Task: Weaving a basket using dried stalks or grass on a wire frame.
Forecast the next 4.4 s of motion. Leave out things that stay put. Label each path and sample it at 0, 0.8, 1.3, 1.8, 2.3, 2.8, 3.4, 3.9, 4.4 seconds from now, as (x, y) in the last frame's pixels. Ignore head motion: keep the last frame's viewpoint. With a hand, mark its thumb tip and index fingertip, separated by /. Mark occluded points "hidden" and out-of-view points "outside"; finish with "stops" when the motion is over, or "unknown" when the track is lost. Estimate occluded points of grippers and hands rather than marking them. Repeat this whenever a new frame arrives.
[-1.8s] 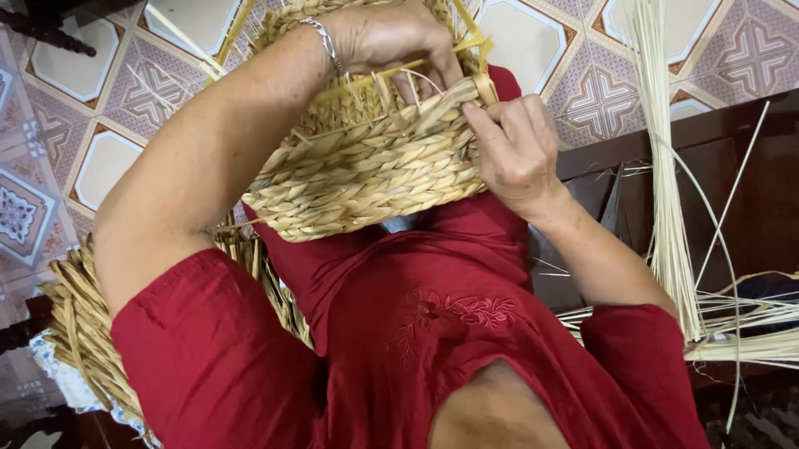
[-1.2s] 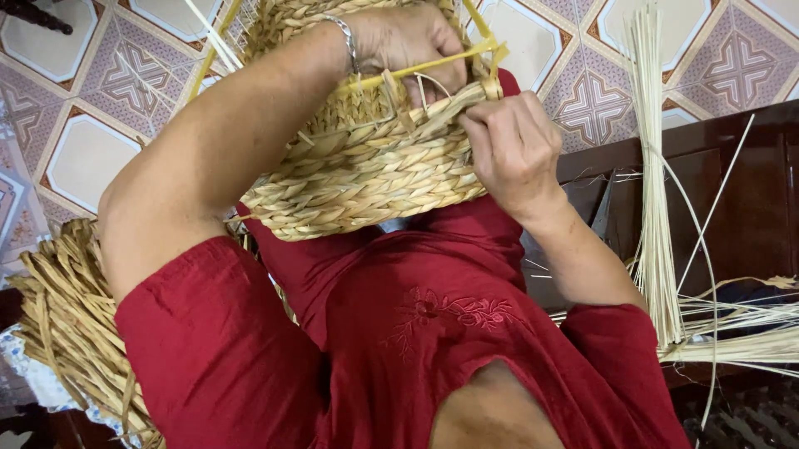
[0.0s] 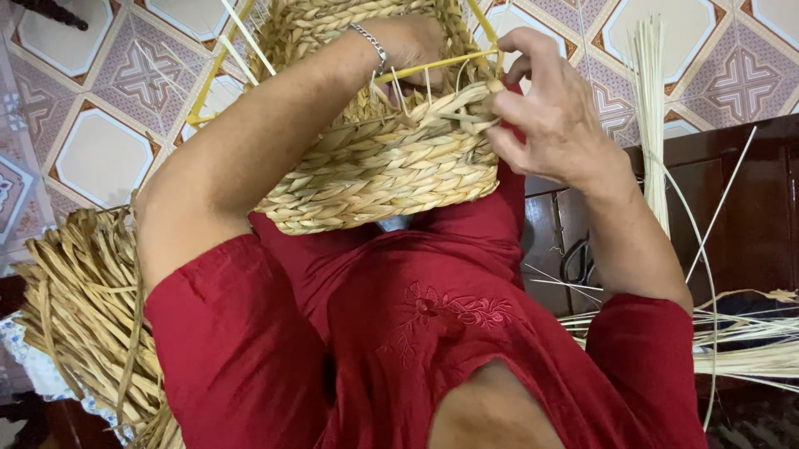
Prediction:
woven basket on yellow wire frame: (372, 112) (376, 115) (372, 106) (376, 97) (372, 94) (377, 96) (390, 101) (386, 105) (382, 105)
right hand: (498, 121)/(505, 108) (462, 115)/(486, 89) (473, 97)/(479, 91) (503, 79)/(512, 53) (485, 73)/(498, 54) (496, 77)/(511, 58) (552, 111)/(543, 92) (500, 108)/(498, 91) (482, 121)/(469, 99)

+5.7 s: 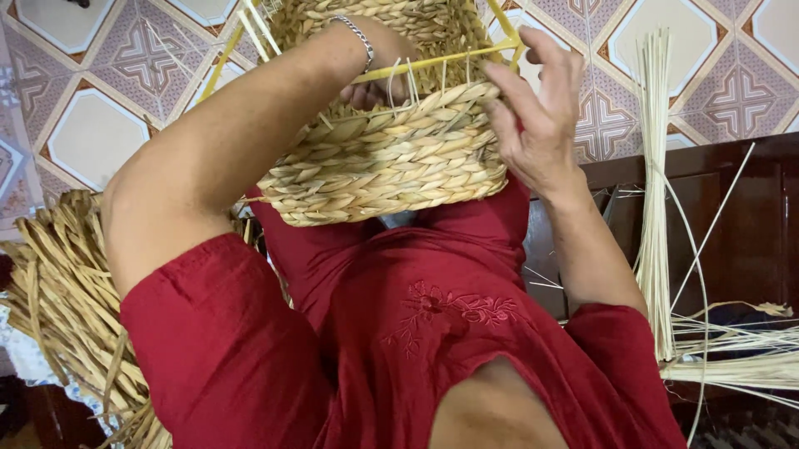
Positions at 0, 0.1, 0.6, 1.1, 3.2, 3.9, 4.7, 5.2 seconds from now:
woven basket on yellow wire frame: (377, 106) (376, 106) (385, 106) (384, 109) (390, 110) (379, 104) (319, 95) (291, 113)
left hand: (414, 98)/(406, 98) (408, 101)/(403, 101) (404, 77)/(409, 75) (432, 103)/(468, 96) unknown
right hand: (491, 99)/(491, 75) (483, 97)/(485, 80) (481, 107)/(493, 84) (504, 86)/(530, 50) (523, 105)/(527, 79) (518, 103)/(515, 93) (375, 178)/(382, 132) (413, 169)/(405, 129)

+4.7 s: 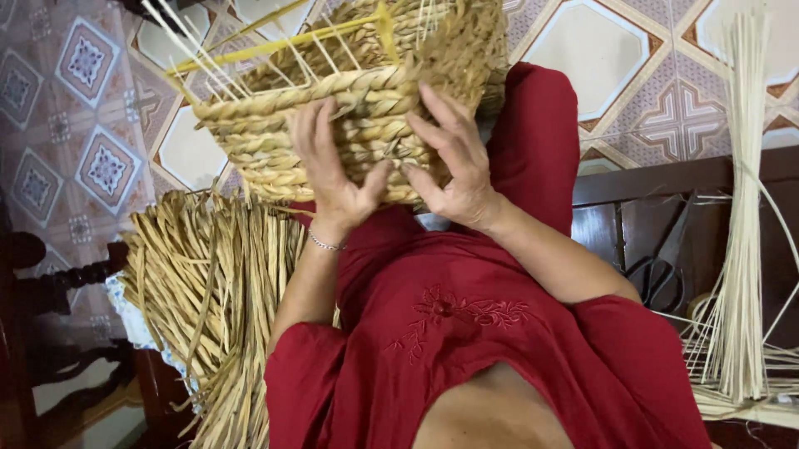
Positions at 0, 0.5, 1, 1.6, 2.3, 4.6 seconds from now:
woven basket on yellow wire frame: (356, 87) (331, 104) (334, 91) (349, 89) (313, 81) (287, 110)
left hand: (382, 160)/(330, 107) (438, 208)/(385, 118) (448, 181)/(400, 107) (473, 175)/(431, 93) (422, 156)/(363, 66) (191, 190)/(158, 143)
right hand: (408, 166)/(411, 120) (443, 156)/(433, 116) (387, 238)/(377, 214) (389, 264)/(373, 234) (470, 83)/(469, 70) unknown

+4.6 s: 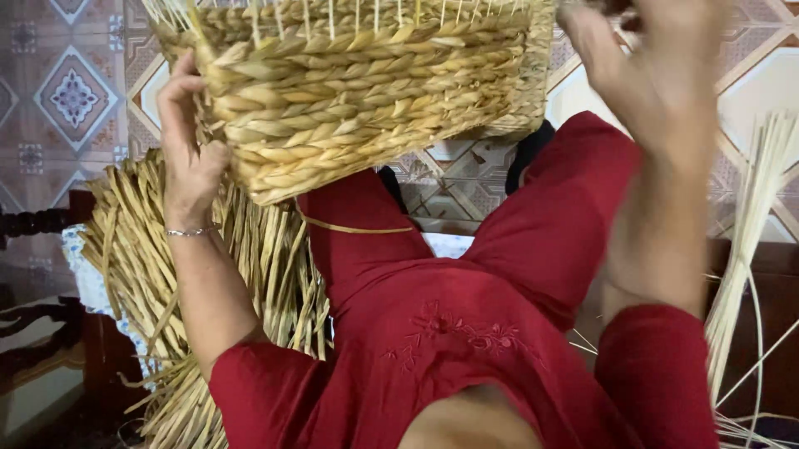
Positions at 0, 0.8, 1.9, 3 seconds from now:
woven basket on yellow wire frame: (356, 77) (385, 52) (549, 61) (486, 66)
left hand: (239, 144)/(207, 83) (202, 56)/(194, 43) (355, 81)/(360, 43) (352, 84)/(328, 49)

